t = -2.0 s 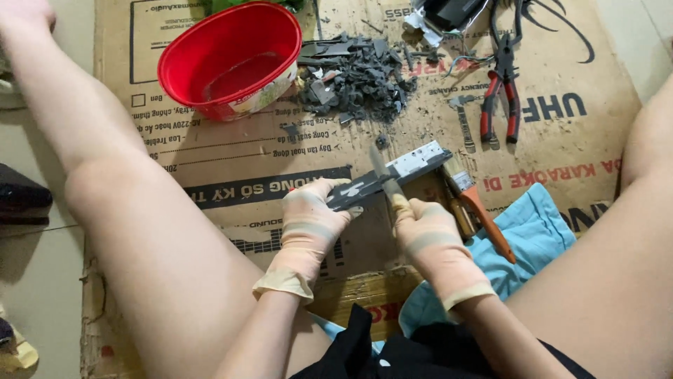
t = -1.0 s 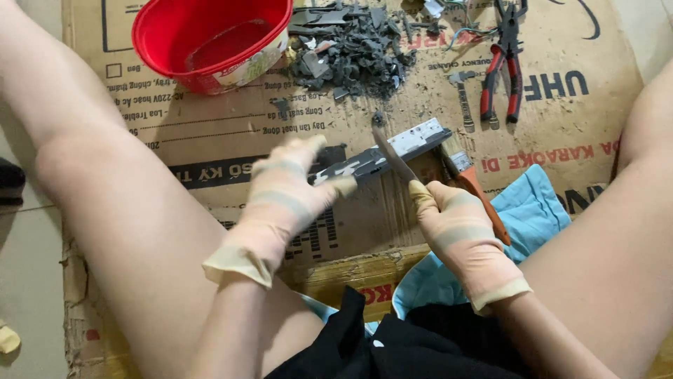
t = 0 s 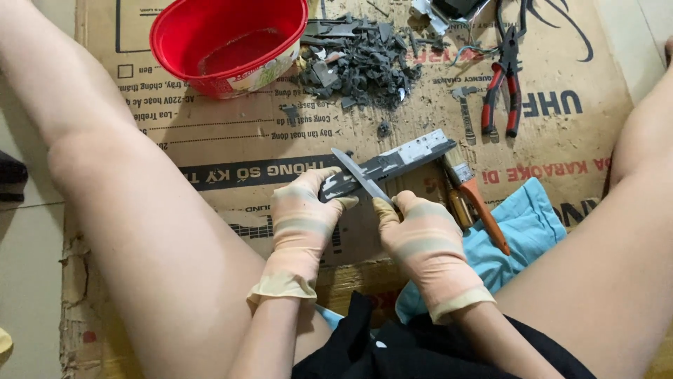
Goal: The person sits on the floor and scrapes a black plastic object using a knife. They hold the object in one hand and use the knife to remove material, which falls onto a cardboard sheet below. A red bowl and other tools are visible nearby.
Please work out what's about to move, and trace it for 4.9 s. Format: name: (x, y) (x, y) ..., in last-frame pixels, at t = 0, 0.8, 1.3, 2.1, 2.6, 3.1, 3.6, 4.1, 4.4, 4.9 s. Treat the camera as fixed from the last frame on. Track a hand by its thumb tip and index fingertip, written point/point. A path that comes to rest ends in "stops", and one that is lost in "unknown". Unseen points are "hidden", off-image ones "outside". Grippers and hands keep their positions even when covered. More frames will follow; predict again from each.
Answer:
yellow-handled knife: (379, 194) (393, 201) (451, 175) (389, 185) (381, 172) (377, 168) (375, 170) (426, 148) (384, 201) (354, 227)
left hand: (350, 201)/(336, 173) (340, 203)/(341, 171) (342, 208)/(342, 177) (337, 205)/(341, 176) (341, 205)/(341, 173) (342, 207)/(341, 174) (341, 206)/(340, 173) (339, 217)/(331, 169) (347, 220)/(333, 182) (345, 215)/(328, 201)
right hand: (382, 207)/(395, 207) (400, 218)/(411, 219) (444, 190)/(451, 200) (392, 199)/(405, 206) (382, 182)/(401, 196) (378, 178)/(397, 193) (384, 180)/(400, 188) (423, 166)/(425, 162) (401, 216)/(395, 217) (361, 240)/(376, 244)

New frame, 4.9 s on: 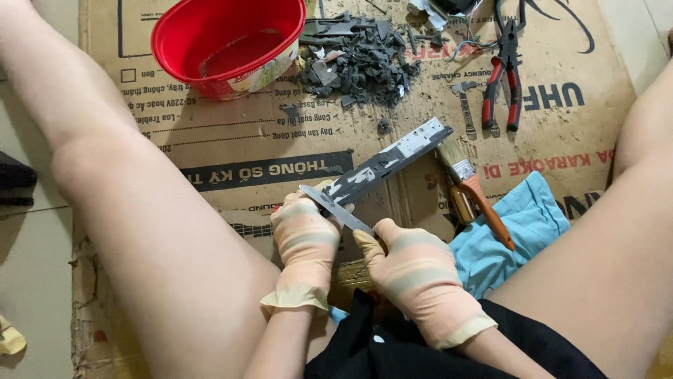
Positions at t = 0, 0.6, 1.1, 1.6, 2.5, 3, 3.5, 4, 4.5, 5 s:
yellow-handled knife: (355, 224) (357, 197) (350, 195) (419, 175) (464, 146) (350, 207) (472, 145) (361, 201) (358, 198) (369, 199)
left hand: (346, 213)/(330, 200) (334, 215)/(322, 206) (339, 218)/(323, 210) (349, 217)/(333, 206) (344, 216)/(330, 207) (337, 216)/(319, 209) (337, 216)/(323, 208) stops
right hand: (362, 237)/(378, 242) (366, 211)/(378, 212) (357, 207)/(370, 209) (425, 187)/(431, 199) (467, 149)/(477, 172) (359, 217)/(369, 224) (482, 164)/(483, 173) (375, 213)/(380, 218) (364, 210)/(378, 215) (374, 206)/(386, 218)

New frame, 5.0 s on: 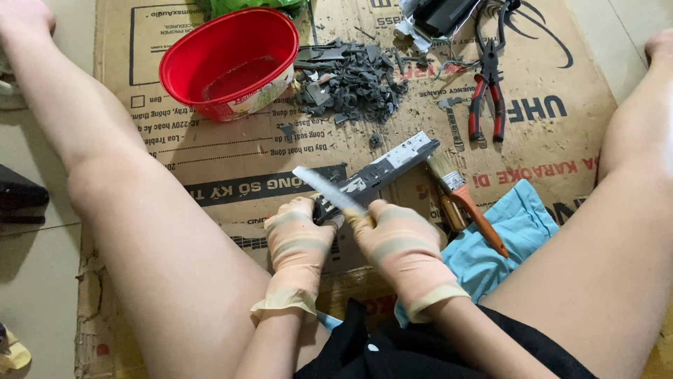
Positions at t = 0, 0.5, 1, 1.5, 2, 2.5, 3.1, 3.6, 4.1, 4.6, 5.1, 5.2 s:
yellow-handled knife: (350, 207) (352, 216) (356, 212) (360, 184) (356, 212) (379, 184) (367, 209) (371, 206) (366, 195) (375, 190) (372, 186) (371, 184)
left hand: (326, 229)/(313, 220) (329, 227)/(315, 211) (328, 227)/(312, 221) (333, 225)/(320, 215) (328, 225)/(315, 219) (335, 230)/(320, 221) (346, 220)/(326, 191) (353, 208)/(332, 202) (361, 211)/(331, 201) (358, 209)/(334, 195) (365, 203)/(335, 197) (365, 206)/(335, 199)
right hand: (354, 213)/(368, 225) (364, 230)/(371, 235) (361, 224)/(374, 232) (366, 191)/(374, 195) (361, 224)/(374, 229) (385, 199)/(396, 204) (377, 225)/(383, 234) (382, 223)/(395, 234) (372, 209)/(384, 218) (377, 199)/(394, 214) (381, 202)/(389, 208) (378, 202)/(387, 205)

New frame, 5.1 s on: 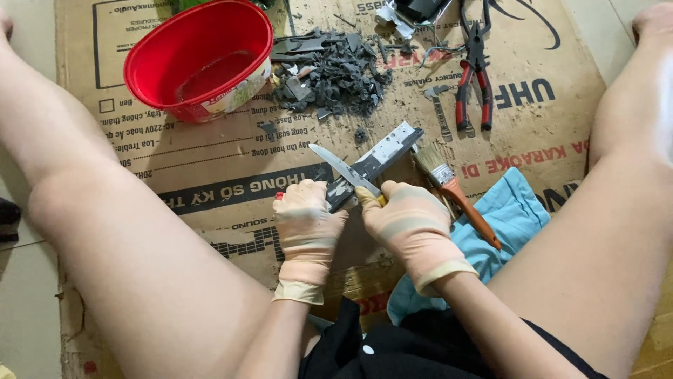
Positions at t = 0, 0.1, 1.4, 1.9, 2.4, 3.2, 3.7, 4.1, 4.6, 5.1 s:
yellow-handled knife: (363, 185) (361, 183) (415, 158) (436, 197) (447, 201) (423, 206) (386, 199) (393, 182) (383, 195) (388, 200)
long black plastic piece with white label: (366, 169) (367, 169) (388, 169) (394, 166) (422, 177) (422, 177) (403, 188) (388, 183) stops
left hand: (358, 202)/(325, 197) (358, 205)/(326, 198) (358, 142)/(331, 115) (374, 197)/(357, 186) (481, 184)/(453, 184) (350, 180)/(311, 108) (368, 214)/(350, 175) (360, 213)/(341, 178) stops
right hand: (372, 203)/(382, 207) (370, 203)/(379, 204) (415, 175)/(416, 173) (436, 193)/(411, 213) (440, 202)/(409, 225) (413, 194)/(395, 223) (381, 208)/(375, 232) (395, 203)/(387, 212) (397, 212)/(381, 219) (399, 219)/(389, 223)

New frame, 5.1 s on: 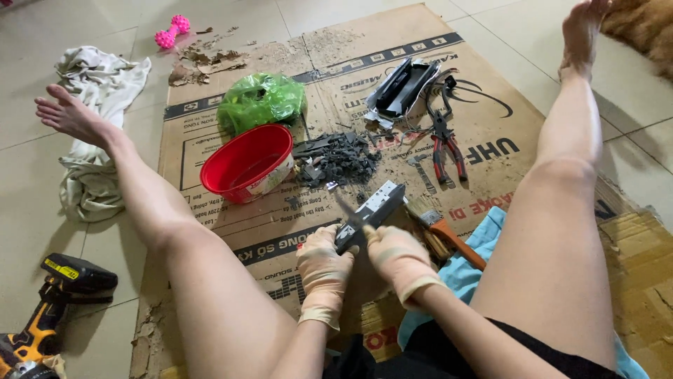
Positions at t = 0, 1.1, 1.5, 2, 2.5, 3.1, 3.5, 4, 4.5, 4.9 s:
yellow-handled knife: (364, 226) (366, 221) (385, 214) (379, 213) (383, 207) (383, 207) (374, 216) (389, 205) (367, 220) (365, 220)
right hand: (369, 236)/(371, 248) (373, 224)/(378, 238) (388, 217)/(394, 235) (383, 216)/(388, 229) (386, 218)/(391, 232) (383, 212)/(387, 231) (378, 220)/(379, 241) (390, 207)/(396, 223) (370, 225)/(376, 245) (367, 224)/(372, 244)

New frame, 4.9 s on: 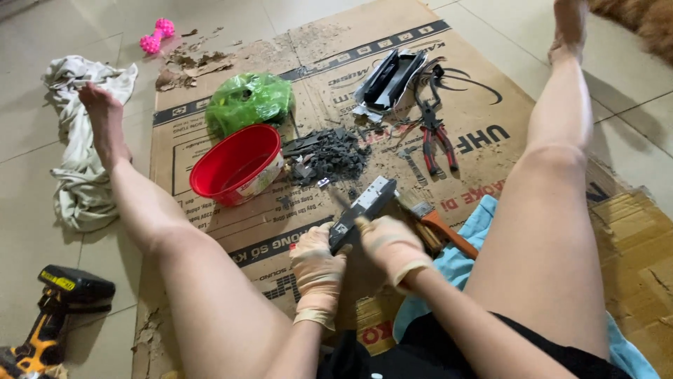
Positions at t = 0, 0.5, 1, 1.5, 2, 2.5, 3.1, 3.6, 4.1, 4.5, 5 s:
yellow-handled knife: (359, 219) (375, 214) (373, 211) (362, 221) (382, 209) (399, 203) (396, 207) (364, 227) (374, 223) (400, 202) (396, 205)
right hand: (361, 224)/(368, 243) (376, 220)/(378, 238) (374, 216)/(379, 236) (365, 223)/(372, 242) (389, 217)/(392, 231) (404, 208)/(400, 215) (395, 215)/(400, 220) (365, 239)/(374, 245) (379, 230)/(379, 238) (403, 213)/(405, 223) (400, 214)/(400, 225)

